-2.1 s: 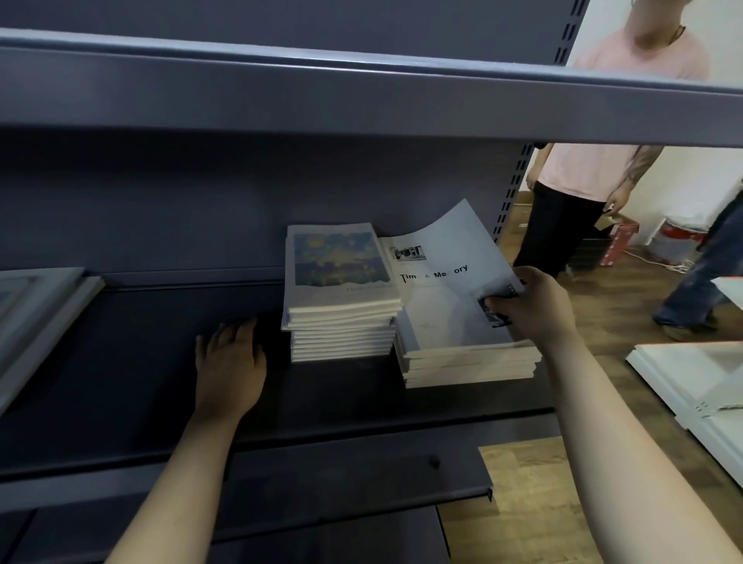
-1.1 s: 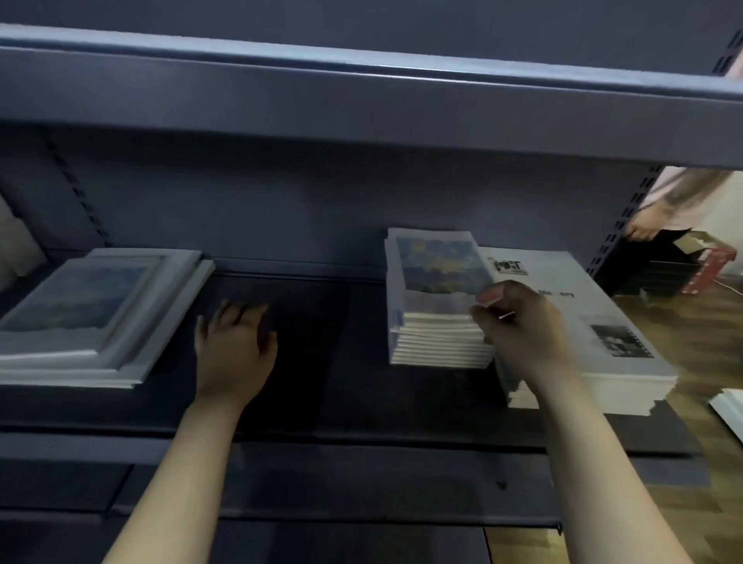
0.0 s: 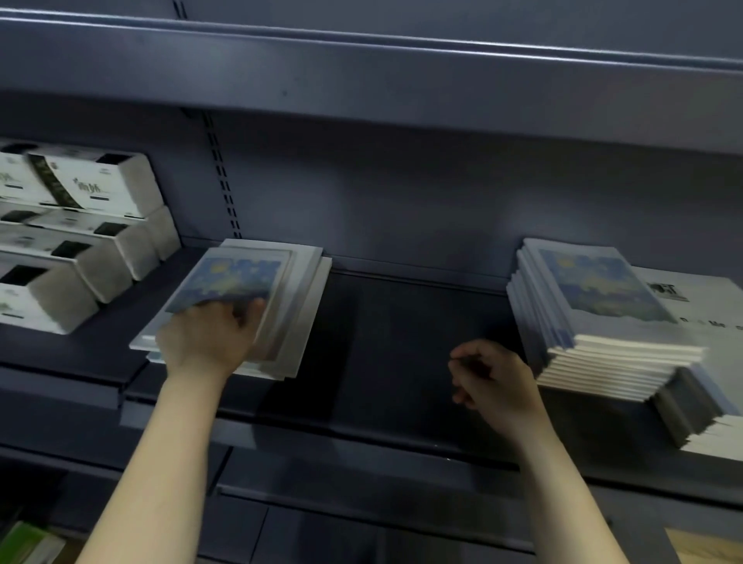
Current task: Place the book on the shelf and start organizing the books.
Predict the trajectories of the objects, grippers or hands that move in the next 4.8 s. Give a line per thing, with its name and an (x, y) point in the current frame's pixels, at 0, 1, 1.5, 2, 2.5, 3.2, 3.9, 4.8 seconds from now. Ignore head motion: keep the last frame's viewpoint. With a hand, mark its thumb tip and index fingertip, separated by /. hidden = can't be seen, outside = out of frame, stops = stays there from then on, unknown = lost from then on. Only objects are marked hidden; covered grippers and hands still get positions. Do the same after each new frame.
small notebook with sky lantern cover: (218, 297) (206, 292) (255, 234) (462, 258) (593, 269) (623, 282) (602, 287) (611, 287)
white Time & Memory notebook with photo collage: (293, 285) (293, 285) (293, 285) (293, 285) (293, 285) (293, 285) (293, 285) (231, 295)
left hand: (255, 300)/(229, 319) (234, 317)/(169, 303) (254, 279)/(224, 249) (446, 309)/(403, 269) (511, 332)/(492, 314) (490, 365)/(485, 348) (481, 368)/(480, 344) (272, 320)/(265, 307)
right hand: (451, 365)/(448, 360) (431, 371)/(428, 366) (439, 355)/(435, 353) (494, 298)/(504, 265) (644, 292)/(655, 270) (667, 292)/(665, 298) (643, 301)/(673, 284) (454, 355)/(456, 352)

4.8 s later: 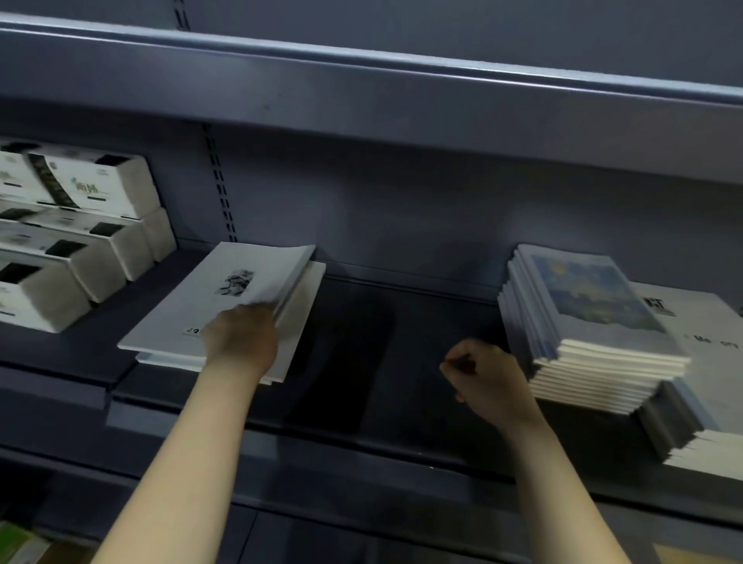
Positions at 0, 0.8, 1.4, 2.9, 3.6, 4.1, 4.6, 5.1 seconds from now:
white Time & Memory notebook with photo collage: (223, 298) (316, 250) (484, 287) outside outside (735, 354) (728, 351) (717, 356)
left hand: (262, 324)/(256, 310) (268, 286)/(281, 257) (379, 323)/(394, 296) (504, 381)/(501, 350) (499, 382)/(491, 346) stops
right hand: (441, 364)/(443, 361) (444, 361)/(442, 365) (531, 289)/(522, 263) outside outside outside outside outside

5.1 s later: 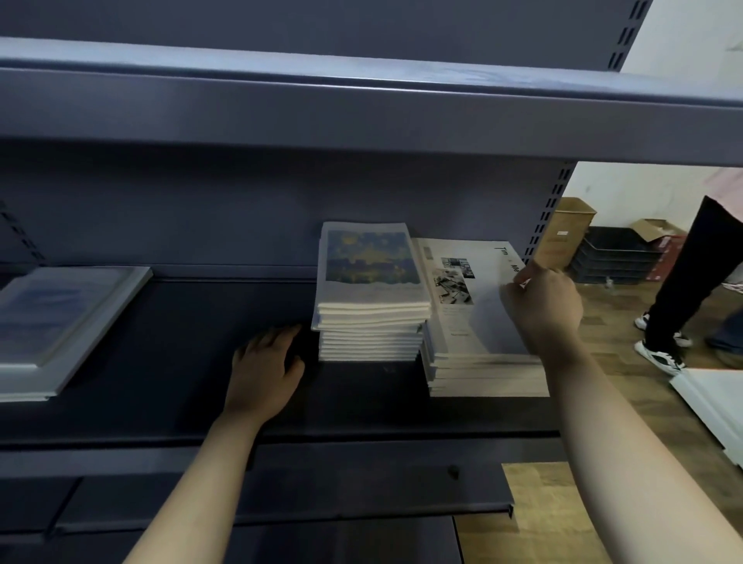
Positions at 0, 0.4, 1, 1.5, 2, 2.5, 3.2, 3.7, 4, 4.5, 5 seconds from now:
white Time & Memory notebook with photo collage: (478, 297) (500, 295) stops
small blue Want to do notebook: (56, 312) (56, 312) (56, 312) (57, 316) (96, 281) (224, 275) (379, 251) (367, 260) (366, 258) (340, 262) (340, 262)
Time & Memory notebook with blue spine and two photos: (93, 337) (93, 337) (93, 337) (93, 337) (93, 337) (93, 337) (93, 337) (93, 337) (93, 337) (93, 337) (30, 329)
left hand: (298, 354)/(298, 320) (242, 349)/(251, 317) (64, 342)/(48, 326) (25, 336)/outside (21, 297)/(1, 282) (166, 302)/(156, 281) (255, 345)/(259, 333) (262, 356)/(261, 335) (261, 357)/(260, 333) (211, 354)/(215, 331) (32, 345)/(18, 340)
right hand: (515, 290)/(516, 282) (455, 274)/(447, 270) (264, 325)/(258, 324) (247, 357)/(239, 355) (222, 347)/(218, 346) (228, 304)/(233, 285) (402, 257)/(398, 257) (400, 264)/(408, 280) (399, 266)/(414, 279) (367, 271)/(371, 278) (231, 312)/(229, 312)

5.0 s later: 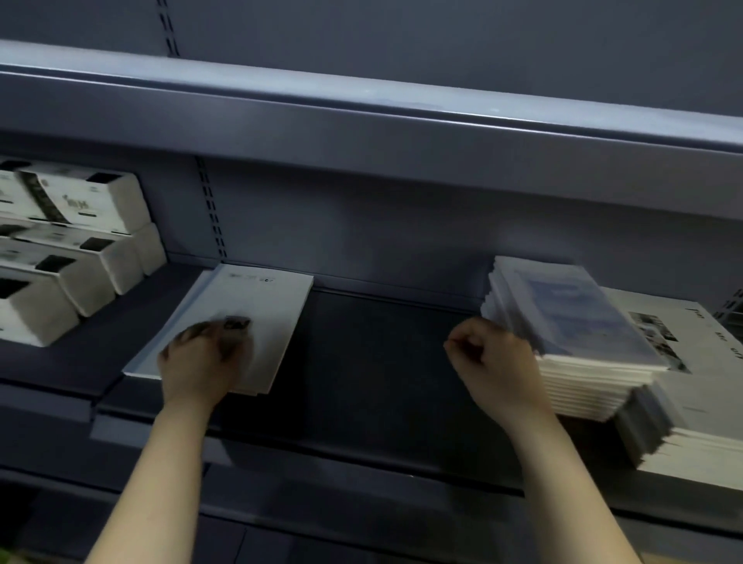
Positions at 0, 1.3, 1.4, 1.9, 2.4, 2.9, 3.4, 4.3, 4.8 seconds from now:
Time & Memory notebook with blue spine and two photos: (230, 323) (353, 352) (374, 365) (418, 368) (510, 373) (686, 383) outside (696, 370) (676, 351)
left hand: (242, 341)/(224, 333) (284, 300)/(280, 294) (309, 306)/(307, 300) (364, 305)/(371, 294) (408, 307)/(409, 265) (463, 373)/(471, 351) (471, 389)/(472, 364) stops
right hand: (447, 344)/(446, 344) (468, 336)/(410, 359) (453, 340)/(411, 375) (471, 364)/(466, 333) (565, 349)/(572, 316) outside outside outside (738, 343)/outside

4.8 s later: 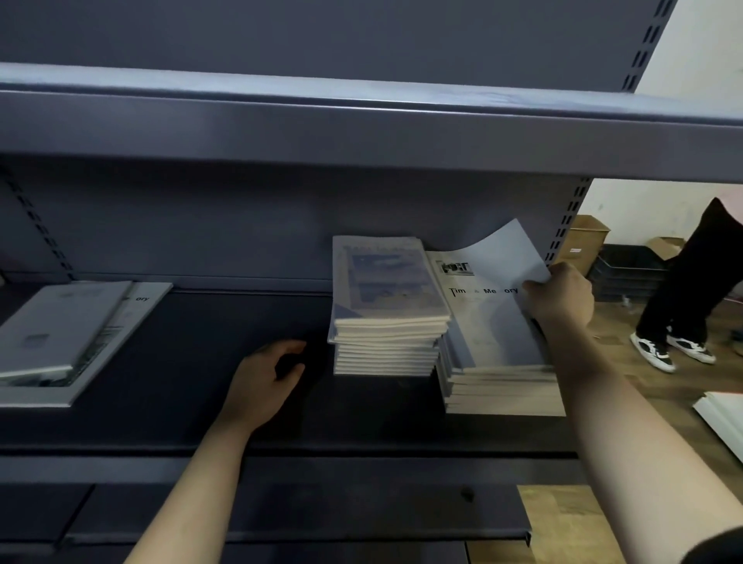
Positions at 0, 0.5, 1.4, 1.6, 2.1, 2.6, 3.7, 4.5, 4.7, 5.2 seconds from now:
Time & Memory notebook with blue spine and two photos: (493, 302) (494, 305) (531, 306) stops
small blue fine Day notebook: (52, 328) (52, 328) (52, 328) (52, 328) (72, 330) (119, 278) (242, 379) (409, 278) (408, 284) (400, 274)
left hand: (301, 364)/(305, 341) (302, 364)/(306, 341) (146, 363)/(150, 339) (67, 356)/(58, 346) (41, 357)/outside (21, 317)/(13, 306) (180, 304)/(174, 277) (255, 341)/(255, 323) (260, 347)/(264, 330) (258, 347)/(262, 334)
right hand: (533, 287)/(544, 282) (532, 292)/(557, 275) (367, 295)/(355, 300) (313, 311)/(308, 311) (258, 350)/(251, 339) (245, 369)/(235, 371) (239, 362)/(261, 340) (416, 255)/(416, 240) (418, 276)/(421, 241) (408, 266)/(425, 243)

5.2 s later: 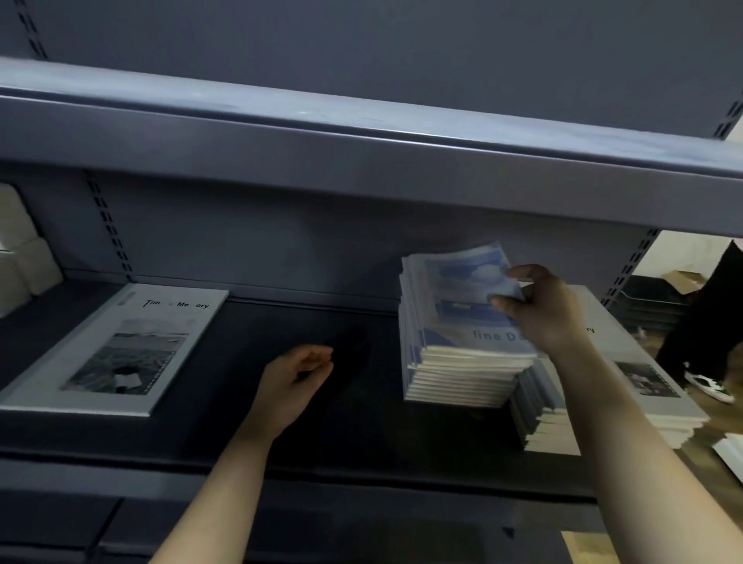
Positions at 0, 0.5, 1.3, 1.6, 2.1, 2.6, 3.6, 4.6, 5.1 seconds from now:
Time & Memory notebook with seaside photo: (122, 347) (122, 347) (122, 347) (125, 347) (141, 353) (198, 330) (470, 314) (623, 339) (603, 338)
left hand: (330, 367)/(334, 353) (329, 370)/(333, 352) (186, 364)/(188, 344) (90, 373)/(63, 363) (106, 381)/(64, 353) (146, 371)/(157, 313) (405, 362)/(392, 296) (415, 388)/(414, 365) (420, 387)/(419, 366)
right hand: (491, 296)/(506, 274) (484, 293)/(506, 282) (385, 307)/(384, 302) (309, 358)/(306, 347) (302, 385)/(305, 370) (306, 381)/(305, 372) (512, 339)/(535, 298) (663, 367)/(661, 326) (629, 357)/(635, 322)

